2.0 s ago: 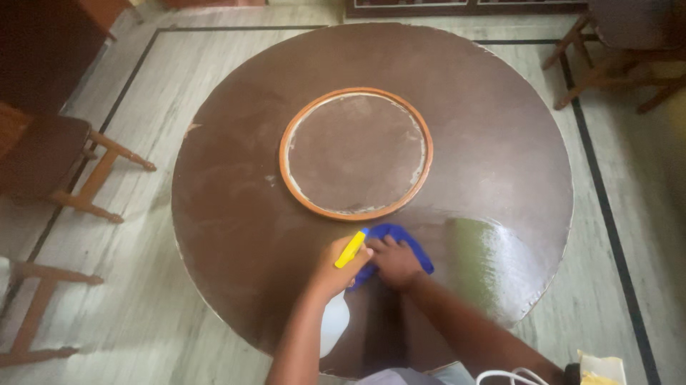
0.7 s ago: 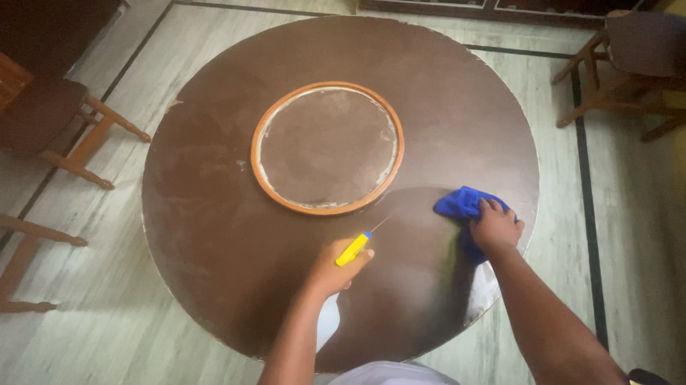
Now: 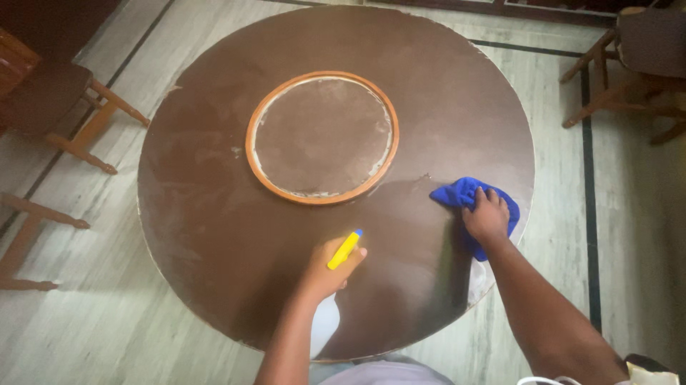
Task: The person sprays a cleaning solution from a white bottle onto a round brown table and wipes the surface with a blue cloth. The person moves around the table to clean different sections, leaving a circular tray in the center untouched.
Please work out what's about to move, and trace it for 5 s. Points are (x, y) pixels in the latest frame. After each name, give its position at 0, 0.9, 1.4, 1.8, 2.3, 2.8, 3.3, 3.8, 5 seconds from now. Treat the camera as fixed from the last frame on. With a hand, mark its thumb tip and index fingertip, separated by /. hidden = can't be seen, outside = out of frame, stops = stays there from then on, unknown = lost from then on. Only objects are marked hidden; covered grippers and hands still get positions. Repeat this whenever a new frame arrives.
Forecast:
white spray bottle with yellow nozzle: (329, 296) (302, 318) (283, 328) (281, 335) (291, 338) (322, 339) (356, 348) (369, 363) outside
blue cloth: (479, 212) (408, 219) (356, 281) (352, 300) (359, 311) (401, 290) (466, 251) (487, 231) (441, 263)
left hand: (364, 252)/(357, 256) (330, 269)/(327, 272) (312, 277)/(309, 275) (314, 284)/(311, 282) (327, 291)/(321, 295) (359, 292)/(353, 294) (395, 300)/(386, 302) (407, 317)/(396, 320) (388, 341)/(379, 344)
right hand: (466, 209)/(481, 187) (379, 234)/(384, 199) (316, 324)/(310, 286) (321, 343)/(307, 313) (342, 351)/(325, 328) (395, 320)/(383, 294) (452, 269)/(454, 244) (471, 244)/(479, 221) (403, 276)/(405, 251)

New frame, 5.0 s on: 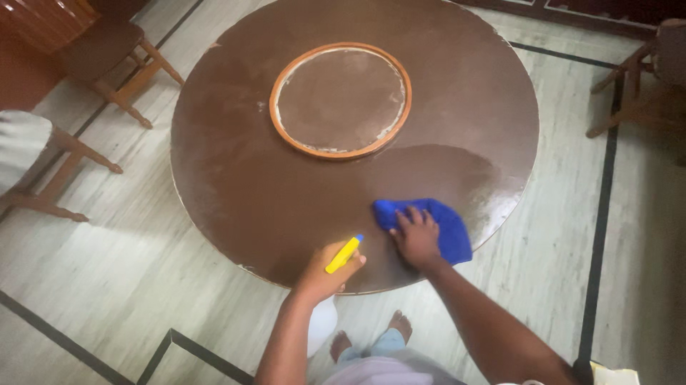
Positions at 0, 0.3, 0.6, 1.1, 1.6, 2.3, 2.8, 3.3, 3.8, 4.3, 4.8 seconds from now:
white spray bottle with yellow nozzle: (328, 298) (319, 309) (302, 318) (282, 319) (306, 309) (360, 296) (380, 288) (384, 289) (389, 289) (370, 277) (350, 269)
blue cloth: (429, 226) (401, 252) (388, 268) (367, 279) (370, 284) (421, 261) (462, 237) (499, 210) (484, 204) (462, 226) (422, 242)
left hand: (363, 258)/(355, 262) (356, 269)/(350, 273) (341, 278)/(336, 279) (320, 278)/(315, 280) (345, 268)/(340, 270) (396, 254)/(390, 256) (414, 245)/(406, 248) (414, 242)/(405, 246) (417, 244)/(408, 248) (405, 236)/(397, 240) (386, 229)/(380, 232)
right hand: (393, 232)/(399, 211) (364, 266)/(366, 242) (342, 284)/(342, 266) (328, 306)/(322, 283) (357, 304)/(341, 288) (416, 283)/(404, 261) (464, 256)/(454, 234) (496, 221)/(491, 201) (473, 220)/(475, 199) (440, 237)/(437, 217) (385, 263)/(376, 239)

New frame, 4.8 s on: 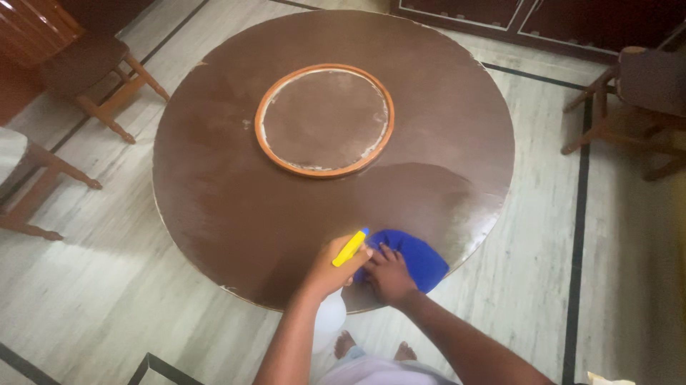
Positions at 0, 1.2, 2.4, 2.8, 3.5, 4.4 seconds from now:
white spray bottle with yellow nozzle: (334, 293) (345, 269) (396, 239) (410, 233) (411, 233) (379, 216)
blue cloth: (405, 259) (400, 245) (459, 203) (469, 195) (479, 187) (474, 183)
left hand: (369, 251)/(363, 254) (380, 232)/(374, 235) (422, 195)/(416, 202) (432, 188)/(425, 195) (436, 189)/(427, 195) (403, 174)/(396, 182)
right hand: (370, 281)/(360, 257) (377, 268)/(366, 249) (445, 219)/(440, 199) (462, 213)/(456, 192) (468, 201)/(467, 181) (462, 197)/(462, 176)

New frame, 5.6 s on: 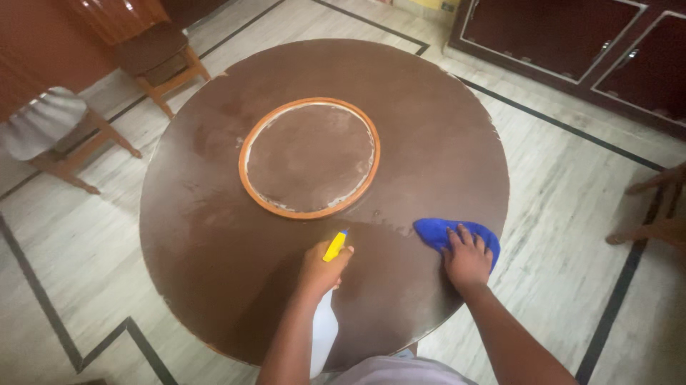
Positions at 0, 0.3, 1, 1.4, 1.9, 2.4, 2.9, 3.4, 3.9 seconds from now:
white spray bottle with yellow nozzle: (326, 302) (334, 307) (315, 319) (299, 325) (284, 326) (277, 326) (277, 321) (281, 314) (283, 310)
blue cloth: (460, 240) (464, 224) (417, 205) (374, 218) (341, 246) (327, 250) (322, 229) (336, 223) (358, 216)
left hand: (350, 248)/(344, 256) (352, 250)/(345, 257) (325, 259)/(321, 268) (307, 265)/(304, 270) (292, 266)/(290, 272) (283, 265)/(282, 273) (285, 260)/(283, 267) (291, 253)/(286, 258) (295, 251)/(292, 260)
right hand: (444, 250)/(450, 229) (449, 235)/(452, 214) (389, 214)/(392, 190) (347, 235)/(343, 210) (315, 272)/(304, 249) (305, 287)/(289, 267) (307, 251)/(298, 226) (322, 238)/(317, 212) (345, 227)/(342, 202)

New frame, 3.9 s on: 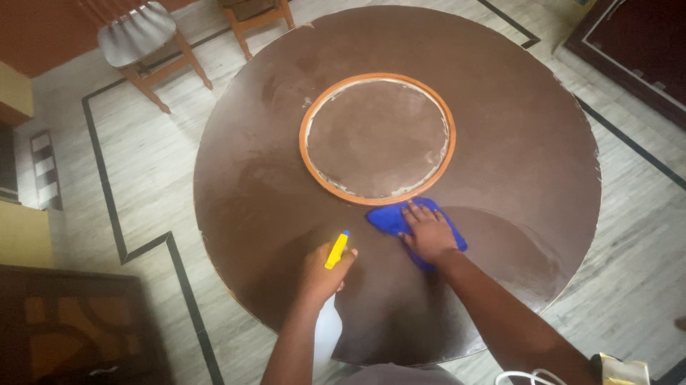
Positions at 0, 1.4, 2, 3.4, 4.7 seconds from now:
white spray bottle with yellow nozzle: (328, 306) (315, 315) (309, 318) (361, 366) outside
blue cloth: (418, 227) (451, 243) (410, 280) (417, 340) (499, 322)
left hand: (353, 250)/(347, 257) (347, 263)/(342, 265) (347, 274)/(340, 274) (402, 315)/(393, 313) (429, 367)/(417, 368)
right hand: (402, 235)/(405, 208) (420, 241)/(441, 222) (379, 284)/(396, 257) (385, 377)/(381, 334) (489, 344)/(490, 308)

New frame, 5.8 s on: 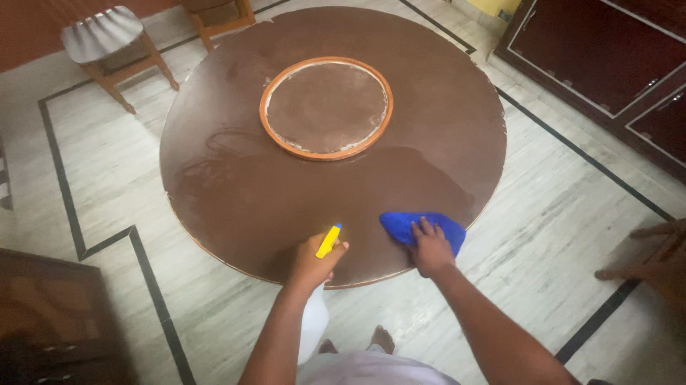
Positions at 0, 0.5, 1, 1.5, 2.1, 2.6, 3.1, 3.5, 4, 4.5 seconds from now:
white spray bottle with yellow nozzle: (317, 293) (297, 300) (277, 302) (286, 297) (312, 286) (346, 262) (372, 239) (393, 230) (389, 235) (375, 238)
blue cloth: (426, 232) (379, 256) (352, 265) (358, 265) (376, 257) (403, 234) (423, 212) (444, 199) (445, 190) (446, 188)
left hand: (346, 244)/(339, 249) (327, 249)/(321, 253) (307, 250)/(302, 254) (319, 249)/(314, 253) (345, 237)/(338, 241) (376, 214)/(369, 220) (400, 194)/(391, 200) (418, 186)/(410, 193) (413, 188)/(403, 193) (398, 190)/(388, 197)
right hand: (411, 247)/(414, 222) (357, 275)/(355, 247) (331, 287)/(318, 260) (342, 291)/(331, 261) (365, 282)/(351, 252) (394, 256)/(381, 229) (414, 232)/(404, 206) (436, 216)/(428, 191) (440, 203)/(434, 180) (439, 203)/(432, 180)

